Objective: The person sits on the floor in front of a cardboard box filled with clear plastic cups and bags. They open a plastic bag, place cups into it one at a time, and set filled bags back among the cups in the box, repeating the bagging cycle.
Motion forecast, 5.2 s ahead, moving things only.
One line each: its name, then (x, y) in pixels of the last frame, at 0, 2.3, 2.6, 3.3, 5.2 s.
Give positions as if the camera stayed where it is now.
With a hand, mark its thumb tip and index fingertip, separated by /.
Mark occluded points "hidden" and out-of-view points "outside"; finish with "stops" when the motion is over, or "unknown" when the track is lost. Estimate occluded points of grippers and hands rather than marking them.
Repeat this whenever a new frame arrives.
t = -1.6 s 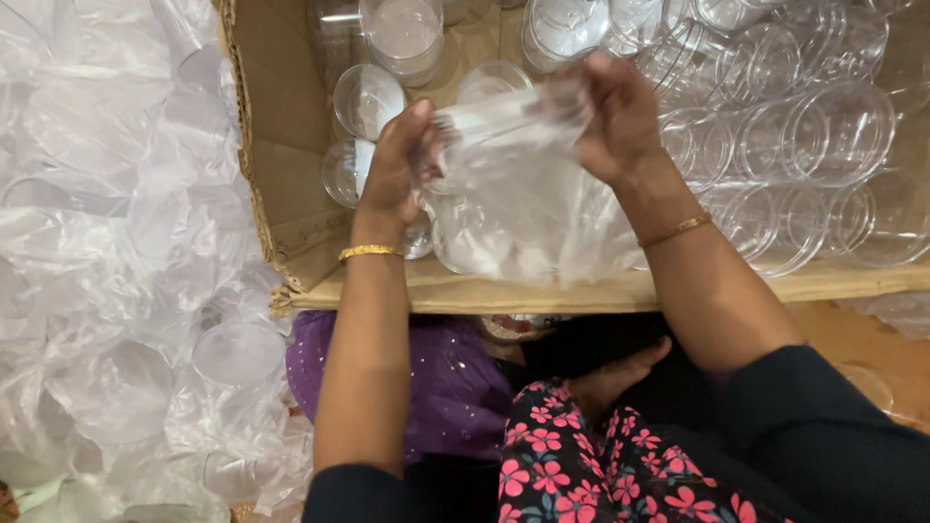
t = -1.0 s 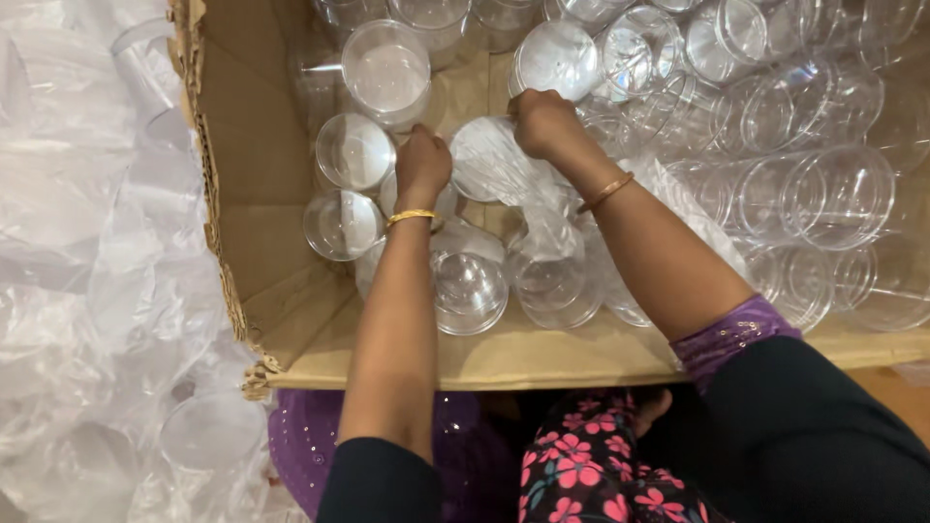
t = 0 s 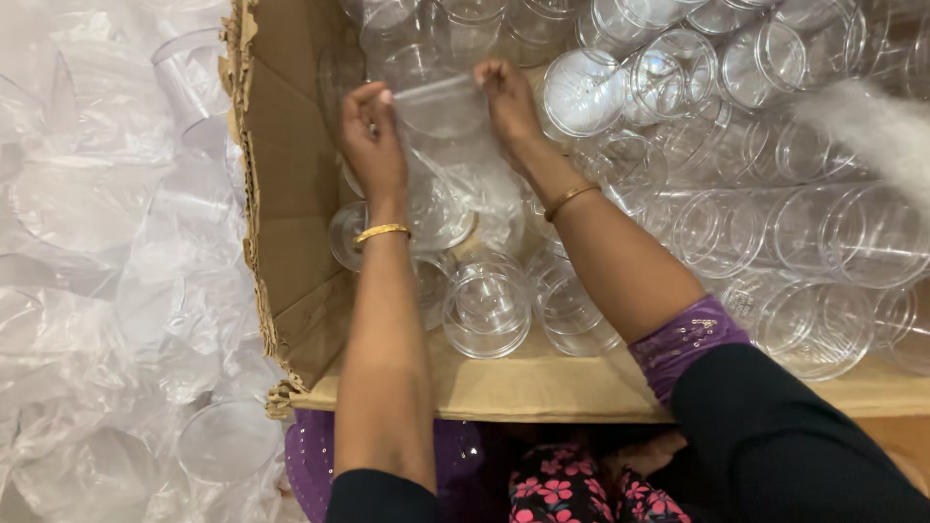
thin clear plastic bag: (879, 134) outside hidden hidden hidden
thin clear plastic bag: hidden (466, 179) (563, 199) (644, 257) (577, 218)
left hand: (383, 86)/(388, 85) (459, 96)/(455, 88) (598, 107)/(604, 132) (645, 190)/(636, 195) (533, 163)/(530, 185)
right hand: (480, 58)/(472, 62) outside unknown

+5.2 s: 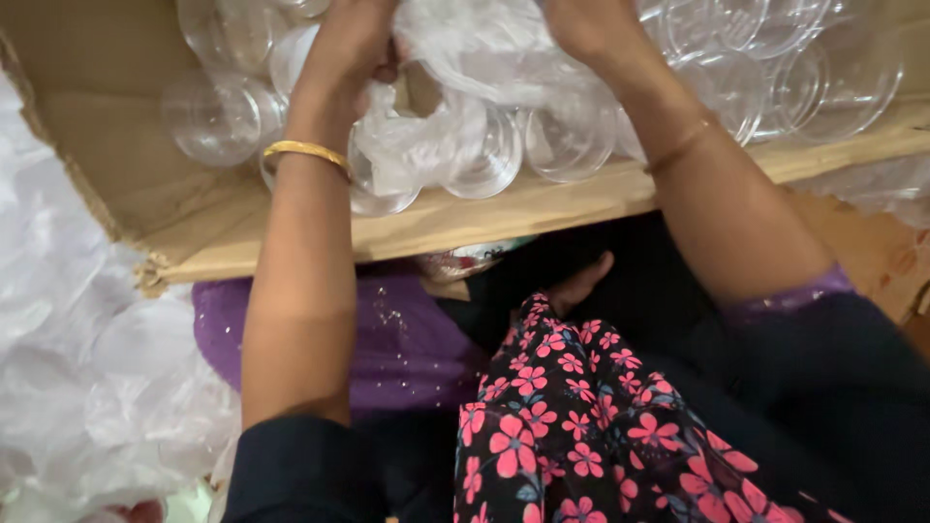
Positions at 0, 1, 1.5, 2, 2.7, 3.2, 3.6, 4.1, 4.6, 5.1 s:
thin clear plastic bag: (472, 51) (449, 75) (345, 213) hidden hidden hidden hidden hidden hidden hidden
clear plastic cup: hidden (443, 51) (355, 227) hidden hidden hidden hidden hidden hidden hidden
thin clear plastic bag: hidden hidden hidden (366, 165) (381, 135) (354, 142) (384, 113) (396, 74) (371, 32) (363, 89)
clear plastic cup: hidden hidden hidden hidden hidden (334, 67) (334, 67) (334, 67) (338, 14) (333, 80)
left hand: outside/(407, 16) (364, 27)/(361, 53) (258, 19)/(264, 40) (227, 49)/(227, 8) (303, 82)/(303, 53) (242, 114)/(256, 138) (285, 112)/(279, 126) (308, 58)/(314, 59) (306, 11)/(314, 5) outside
right hand: (542, 6)/(540, 10) outside/(498, 10) (257, 104)/(271, 123) unknown

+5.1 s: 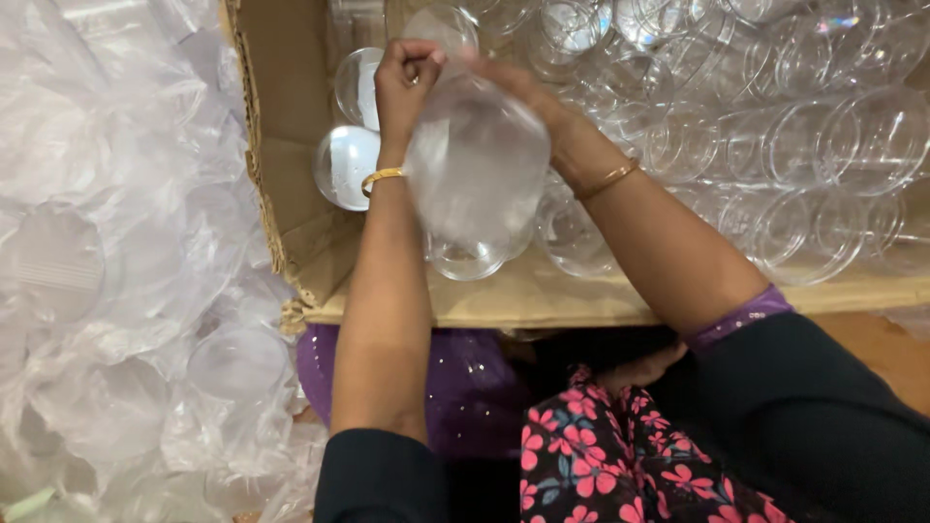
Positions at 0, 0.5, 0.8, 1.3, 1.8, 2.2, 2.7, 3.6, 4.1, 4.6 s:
clear packet with red print: (539, 329) (539, 329) (527, 334) (518, 334) (573, 374) (607, 327) (622, 334) (646, 364) (654, 347) (654, 347)
thin clear plastic bag: hidden hidden hidden hidden hidden hidden (685, 227) (850, 191) (640, 386) hidden
stack of white plastic bags: hidden hidden hidden hidden (546, 387) (554, 354) (571, 348) (479, 445) (499, 423) (513, 415)
shiny plastic wrapper with red label: hidden hidden hidden hidden hidden hidden hidden (530, 422) (547, 358) (534, 339)
left hand: (437, 40)/(431, 36) (413, 98)/(410, 97) (429, 101)/(437, 106) (424, 98)/(435, 107) (492, 433)/(504, 361) (525, 323)/(521, 318) (551, 359)/(547, 320) (520, 395)/(502, 383) (500, 371)/(480, 312) (513, 418)/(486, 372)
right hand: (469, 69)/(454, 74) (337, 109)/(313, 105) (542, 361)/(531, 351) (595, 333)/(572, 317) (649, 353)/(624, 345) (737, 283)/(752, 221) (720, 195)/(721, 174) (882, 168)/(889, 155) (630, 379)/(601, 360) (578, 420)/(550, 361)

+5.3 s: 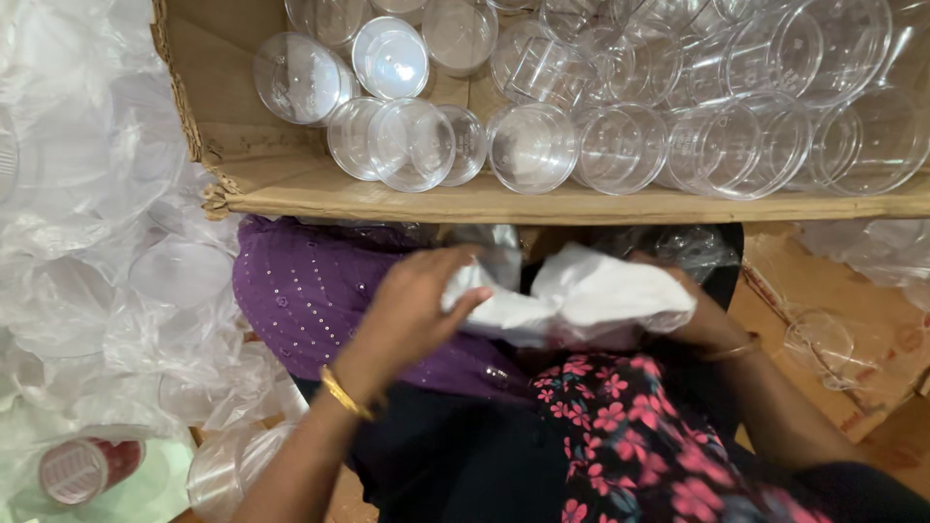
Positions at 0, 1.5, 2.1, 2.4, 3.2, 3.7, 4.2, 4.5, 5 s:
thin clear plastic bag: hidden (492, 31) (442, 22) (437, 44) (434, 55) (405, 78) (391, 87) (405, 72) (524, 316)
stack of white plastic bags: (610, 293) (440, 252) stops
shiny plastic wrapper with red label: (494, 298) (469, 258) stops
left hand: (501, 308)/(494, 253) (477, 24)/(476, 32) (392, 22)/(389, 29) (377, 8)/(396, 34) (407, 34)/(410, 0) (315, 10)/(322, 34) (293, 6)/(302, 39) (306, 3)/(314, 53) (365, 310)/(322, 290)
right hand: (622, 314)/(610, 285) outside outside (439, 54)/outside (454, 6)/(452, 9) outside/(497, 26) (469, 36)/(469, 86) (470, 21)/(460, 25) (672, 210)/(622, 255)

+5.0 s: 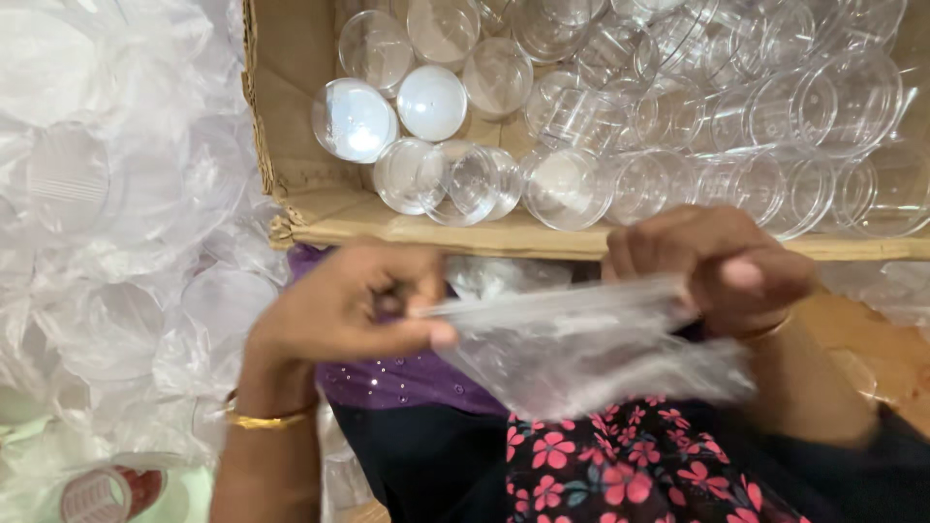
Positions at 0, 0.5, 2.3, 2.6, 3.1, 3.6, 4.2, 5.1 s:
thin clear plastic bag: (581, 346) (504, 148) (225, 81) (198, 88) stops
clear plastic cup: (458, 183) (464, 188) hidden (173, 94) stops
stack of white plastic bags: (481, 282) (481, 282) (455, 277) (478, 287) (516, 303) (540, 313) (546, 230) (489, 141)
shiny plastic wrapper with red label: (509, 279) (509, 279) (509, 279) (509, 279) (568, 290) (567, 302) (566, 317) (566, 317)
left hand: (435, 337)/(392, 317) (410, 181)/(416, 155) (243, 103)/(269, 108) (438, 284)/(440, 282) (488, 294)/(482, 276) (479, 298)/(471, 278) (541, 173)/(538, 173) (451, 77)/(494, 122)
right hand: (741, 247)/(682, 288) (480, 136)/(476, 140) (459, 269)/(470, 264) (456, 259)/(464, 240) (506, 265)/(507, 256) (575, 296)/(570, 293) (561, 98)/(538, 100) (534, 185)/(515, 154)

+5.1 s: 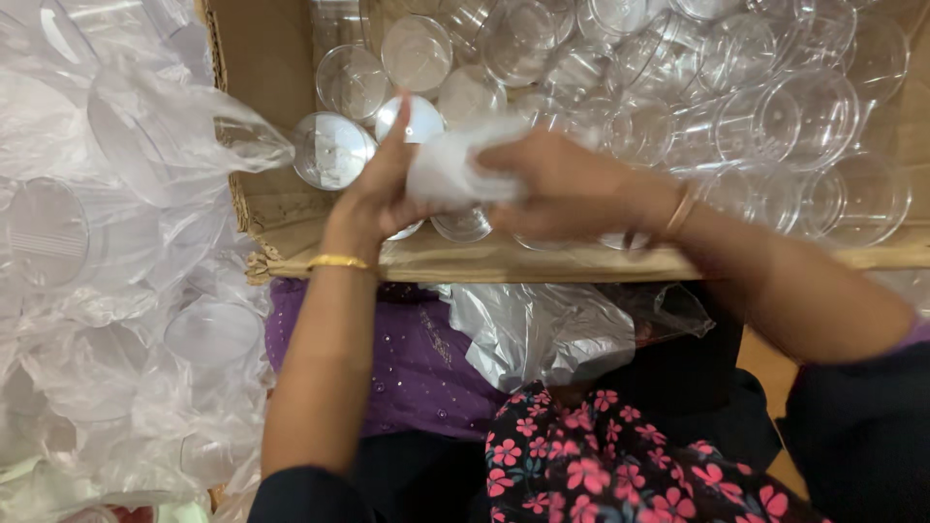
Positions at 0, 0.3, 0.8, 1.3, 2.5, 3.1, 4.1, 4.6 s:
stack of white plastic bags: (462, 167) (482, 237) (482, 231) (495, 227) (473, 200) (485, 217) (460, 176) (474, 169)
thin clear plastic bag: hidden hidden hidden hidden (570, 136) (534, 149) hidden hidden
clear plastic cup: hidden hidden hidden hidden (575, 93) (532, 118) hidden hidden
left hand: (423, 107)/(469, 147) (484, 171)/(483, 162) (467, 156)/(462, 151) (479, 116)/(473, 106) (534, 78)/(532, 70) (483, 95)/(485, 104) (409, 63)/(440, 83) (471, 77)/(474, 95)
right hand: (507, 208)/(488, 178) (463, 336)/(452, 294) (509, 163)/(507, 162) (525, 129)/(516, 135) (630, 74)/(624, 53) (573, 90)/(566, 90) (423, 71)/(420, 36) (511, 77)/(512, 81)

